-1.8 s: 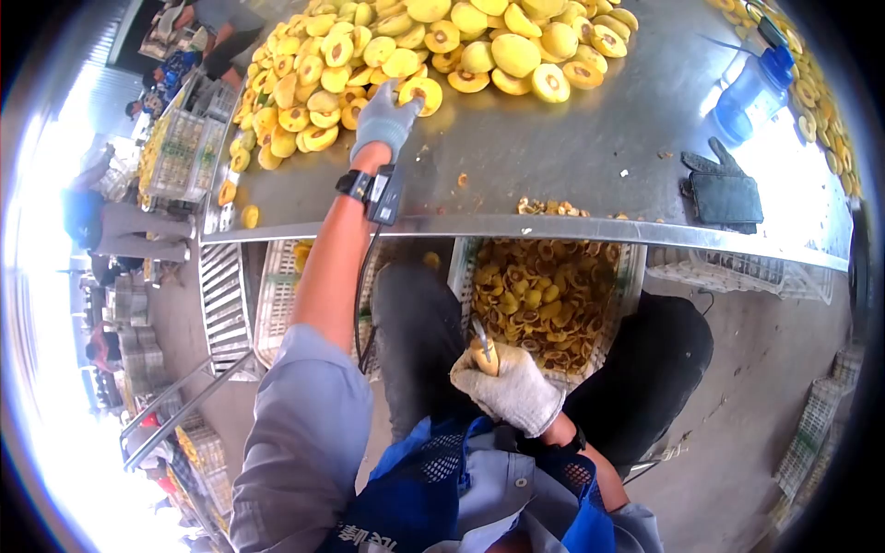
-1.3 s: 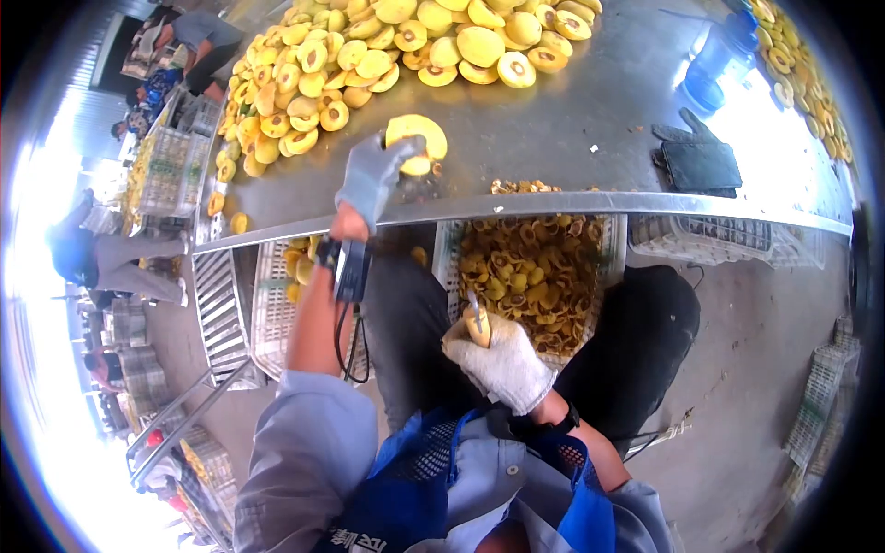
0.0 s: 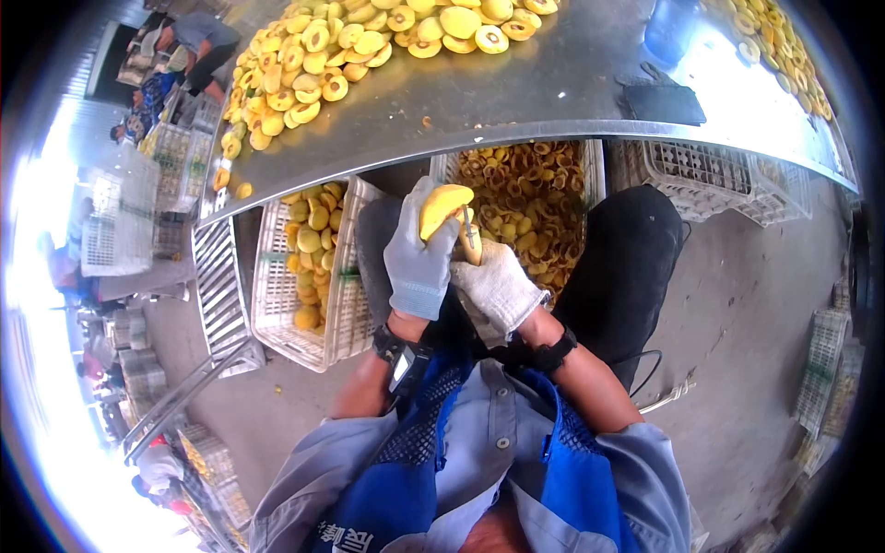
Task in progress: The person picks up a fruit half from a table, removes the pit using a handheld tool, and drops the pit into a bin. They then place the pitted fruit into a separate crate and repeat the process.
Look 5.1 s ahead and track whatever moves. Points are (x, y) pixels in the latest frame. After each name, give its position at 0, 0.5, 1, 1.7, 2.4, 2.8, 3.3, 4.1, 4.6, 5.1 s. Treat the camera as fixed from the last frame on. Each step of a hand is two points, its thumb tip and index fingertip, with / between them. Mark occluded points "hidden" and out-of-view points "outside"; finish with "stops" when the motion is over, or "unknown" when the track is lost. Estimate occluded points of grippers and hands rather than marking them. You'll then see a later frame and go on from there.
pitting tool with wooden handle: (470, 239) (469, 246) (458, 248) (460, 248) (459, 256) (465, 255) (464, 264) (458, 268) (458, 279) (456, 280)
yellow peach half: (444, 207) (442, 217) (430, 218) (432, 222) (430, 228) (437, 230) (438, 233) (432, 237) (436, 244) (435, 249)
left hand: (449, 219)/(426, 182) (464, 238)/(431, 194) (442, 231)/(420, 191) (447, 240)/(418, 196) (468, 247)/(419, 197) (469, 247)/(430, 202) (467, 250)/(433, 205) (458, 254)/(435, 208) (455, 252)/(441, 217) (451, 256)/(439, 223)
right hand: (452, 266)/(450, 264) (445, 271)/(446, 269) (445, 268)/(452, 263) (448, 263)/(450, 260) (443, 269)/(442, 265) (447, 267)/(442, 261) (441, 285)/(435, 284) (441, 291)/(437, 287) (442, 299)/(436, 296) (446, 299)/(439, 294)

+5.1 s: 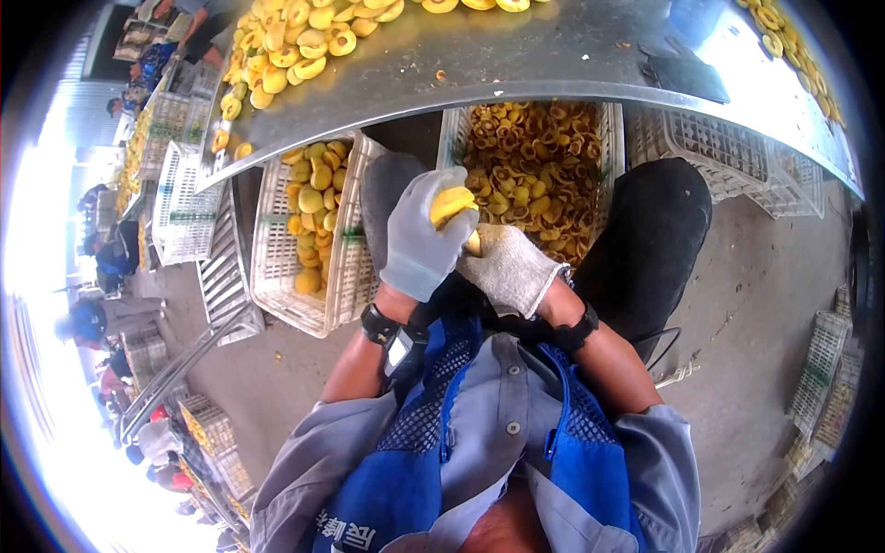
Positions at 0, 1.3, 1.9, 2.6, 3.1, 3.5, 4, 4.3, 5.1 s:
pitting tool with wooden handle: (472, 241) (460, 245) (454, 250) (451, 246) (478, 216) (499, 190) (499, 193) (512, 180) (518, 188)
yellow peach half: (451, 205) (455, 221) (454, 222) (449, 216) (297, 170) (305, 182) (315, 196) (322, 205) (322, 205)
yellow peach half: outside outside outside outside outside outside (484, 23) (478, 96) (450, 208)
left hand: (468, 213)/(456, 176) (456, 197)/(470, 196) (440, 197)/(467, 198) (393, 166)/(448, 169) (318, 153)/(301, 138) outside (487, 46)/(484, 13) (454, 72)/(469, 70) (456, 217)/(458, 157)
right hand: (461, 260)/(452, 255) (462, 269)/(467, 262) (445, 290)/(454, 291) (438, 297)/(441, 296) (450, 254)/(452, 254) (470, 214)/(474, 213) (476, 215)/(480, 214) (489, 199)/(494, 196) (485, 208)/(490, 191)

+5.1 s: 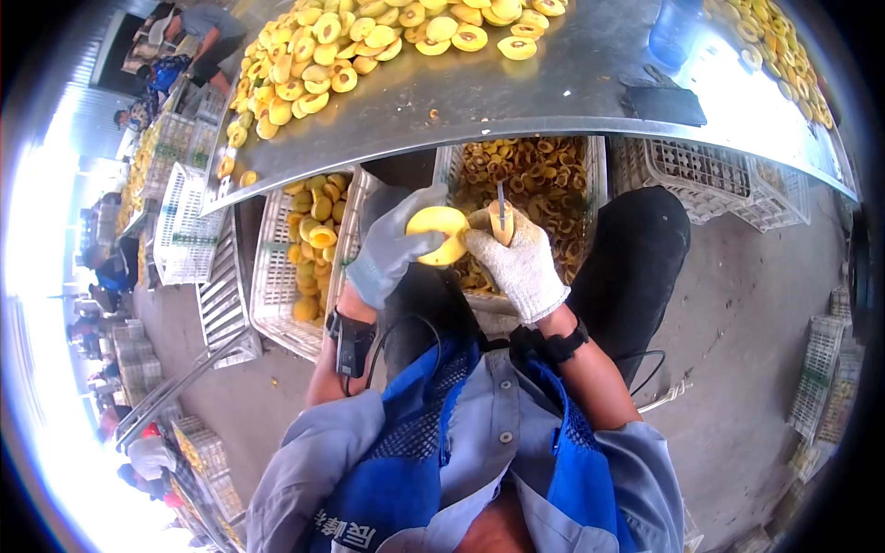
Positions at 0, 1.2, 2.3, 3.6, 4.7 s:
pitting tool with wooden handle: (501, 218) (472, 258) (466, 268) (451, 264) (473, 225)
yellow peach half: (438, 235) (448, 220) (443, 229) (433, 225) hidden
left hand: (443, 243)/(446, 191) (471, 243)/(446, 196) (459, 247)/(449, 205) (430, 229)/(459, 205) (381, 85)/(369, 73)
right hand: (470, 237)/(475, 221) (446, 275)/(442, 271) (445, 292)/(440, 292) (438, 308)/(444, 307) (448, 246)/(451, 247)

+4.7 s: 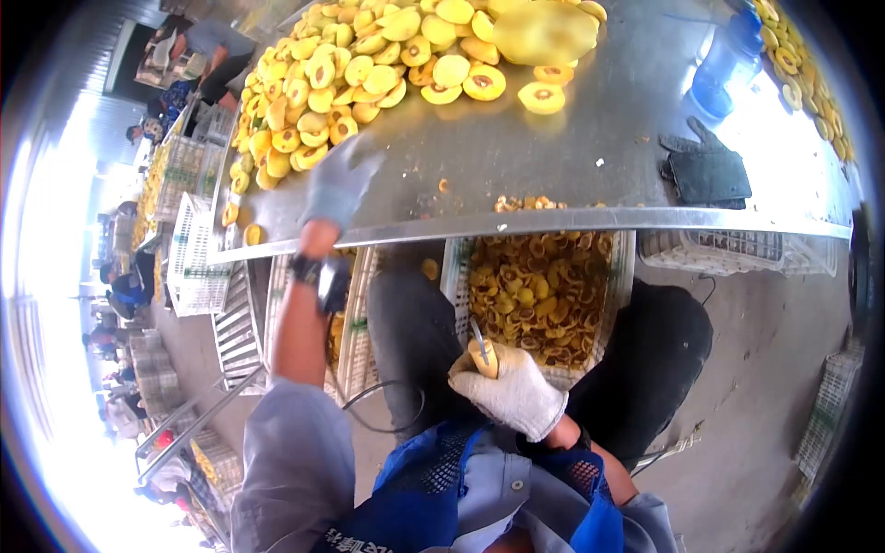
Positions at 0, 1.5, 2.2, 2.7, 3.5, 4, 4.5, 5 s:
pitting tool with wooden handle: (483, 353) (482, 344) (464, 372) (472, 385) (491, 337) (504, 322) (499, 341) (487, 351)
yellow peach half: (451, 69) (458, 320) (456, 360) (414, 347) hidden hidden hidden hidden
yellow peach half: (441, 93) (441, 93) (441, 93) (441, 93) (464, 142) (480, 268) (478, 302) (464, 312)
left hand: (378, 159)/(364, 139) (462, 340)/(455, 298) (465, 344)/(482, 347) (405, 338)/(429, 324) (481, 158)/(468, 126) (481, 294)/(472, 246) (473, 335)/(466, 295) (468, 348)/(467, 299)
right hand: (455, 380)/(459, 376) (467, 371)/(471, 365) (457, 399)/(464, 395) (448, 424)/(451, 420) (463, 363)/(468, 353) (484, 343)/(494, 333) (477, 366)/(482, 358) (462, 381)/(464, 378)

